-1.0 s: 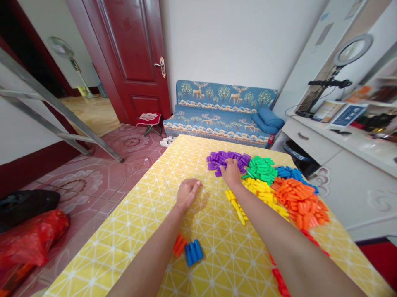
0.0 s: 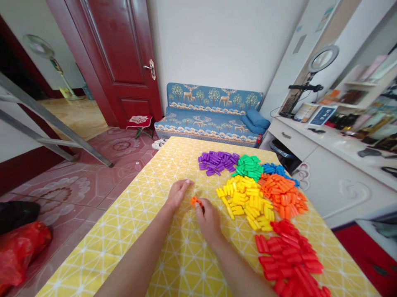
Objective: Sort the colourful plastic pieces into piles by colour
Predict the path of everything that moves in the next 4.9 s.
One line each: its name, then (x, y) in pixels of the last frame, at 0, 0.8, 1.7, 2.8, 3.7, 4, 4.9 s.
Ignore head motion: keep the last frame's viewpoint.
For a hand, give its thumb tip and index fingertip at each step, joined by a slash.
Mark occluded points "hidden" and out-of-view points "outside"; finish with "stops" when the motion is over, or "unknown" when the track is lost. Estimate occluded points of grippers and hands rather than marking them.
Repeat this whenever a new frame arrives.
orange plastic piece: (195, 201) (209, 193) (215, 194) (311, 233) stops
blue plastic piece: (193, 235) (206, 214) (212, 213) (208, 201) (208, 202) (211, 194) hidden
left hand: (189, 181)/(194, 184) (211, 203)/(209, 186) (214, 220)/(218, 203) (209, 202)/(211, 199) (206, 198)/(206, 199) (202, 194)/(202, 198) (204, 194)/(203, 198)
right hand: (198, 205)/(195, 206) (213, 197)/(209, 194) (222, 196)/(219, 193) (239, 189)/(237, 185) (210, 201)/(206, 197) (214, 192)/(213, 188) unknown

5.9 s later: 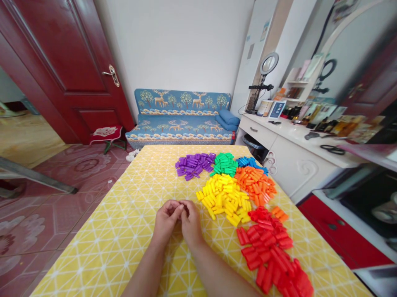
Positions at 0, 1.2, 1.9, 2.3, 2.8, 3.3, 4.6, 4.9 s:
left hand: (184, 208)/(181, 209) (176, 204)/(170, 217) stops
right hand: (183, 208)/(179, 203) (177, 210)/(175, 208) (178, 213)/(174, 208) (178, 217)/(174, 208) (175, 216)/(173, 211) (173, 216)/(173, 211) stops

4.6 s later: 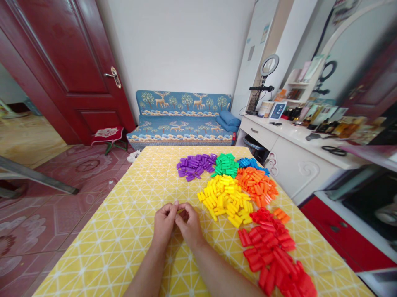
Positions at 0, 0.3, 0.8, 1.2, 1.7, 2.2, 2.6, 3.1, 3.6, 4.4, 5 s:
orange plastic piece: (282, 215) (282, 215) (282, 215) (282, 215) (282, 215) (282, 215) (277, 214) (285, 220) (243, 208) (187, 191) (187, 191)
pile of red plastic pieces: (273, 251) (273, 251) (273, 251) (273, 251) (273, 251) (279, 256) (282, 255) (290, 253) (269, 259) (167, 241) (182, 217)
left hand: (178, 204)/(172, 218) (178, 204)/(173, 217) (176, 203)/(175, 201) (178, 203)/(177, 201) (182, 212)/(182, 209) outside/(281, 264) outside/(295, 262) (306, 288)/(286, 230) (281, 290)/(272, 239) (159, 234)/(156, 217) (235, 196)/(231, 177)
right hand: (175, 213)/(176, 211) (175, 214)/(175, 211) (179, 217)/(176, 207) (181, 226)/(179, 215) (243, 227)/(238, 220) (295, 226)/(284, 211) (286, 222)/(277, 209) (302, 223)/(287, 211) (276, 229)/(269, 221) (183, 217)/(177, 207) (266, 174)/(263, 169)

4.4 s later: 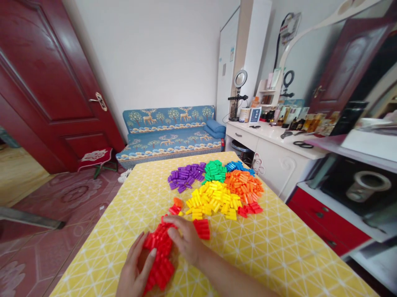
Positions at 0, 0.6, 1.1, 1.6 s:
pile of red plastic pieces: (159, 254) (173, 228) stops
pile of yellow plastic pieces: (213, 200) (220, 198) (212, 206) (182, 237)
pile of orange plastic pieces: (244, 186) (244, 187) (235, 196) (186, 218)
left hand: (153, 251)/(149, 234) (223, 200)/(218, 182) (222, 212)/(217, 195) (173, 233)/(177, 214)
right hand: (173, 228)/(167, 219) (249, 174)/(247, 170) (236, 194)/(234, 186) (181, 214)/(182, 202)

